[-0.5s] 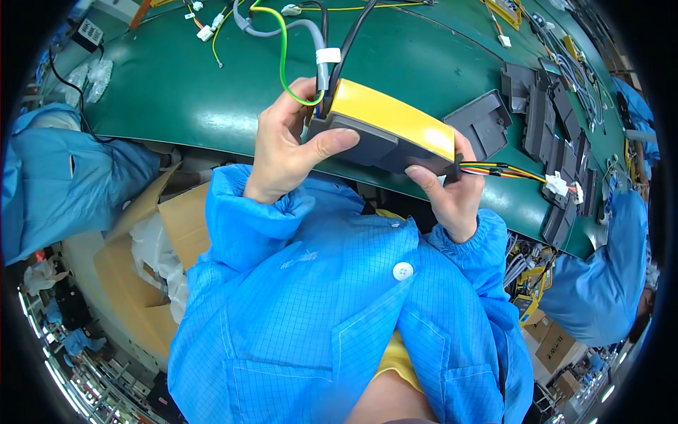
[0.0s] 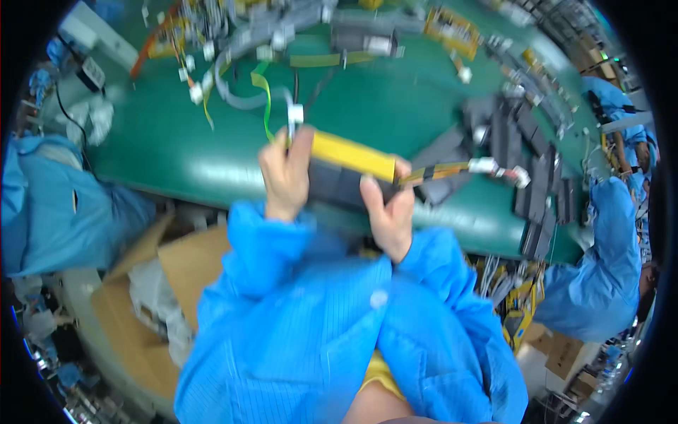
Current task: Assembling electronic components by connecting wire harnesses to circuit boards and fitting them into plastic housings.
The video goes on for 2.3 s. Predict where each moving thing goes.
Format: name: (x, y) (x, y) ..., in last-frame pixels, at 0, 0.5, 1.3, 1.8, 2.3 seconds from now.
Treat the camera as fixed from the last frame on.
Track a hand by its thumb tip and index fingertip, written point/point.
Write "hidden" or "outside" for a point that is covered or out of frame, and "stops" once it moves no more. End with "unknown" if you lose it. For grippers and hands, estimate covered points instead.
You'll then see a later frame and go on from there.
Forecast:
yellow and black closed housing with cables: (350, 170) (288, 104) outside hidden hidden
open yellow housing with circuit board and wires: hidden outside outside (398, 35) (376, 196)
left hand: (303, 131)/(306, 132) (223, 65)/(248, 83) (352, 88)/(343, 57) (311, 57)/(314, 51) (378, 132)/(362, 125)
right hand: (355, 185)/(374, 157) (369, 161)/(387, 126) (384, 9)/(391, 3) (428, 40)/(441, 45) (410, 159)/(409, 149)

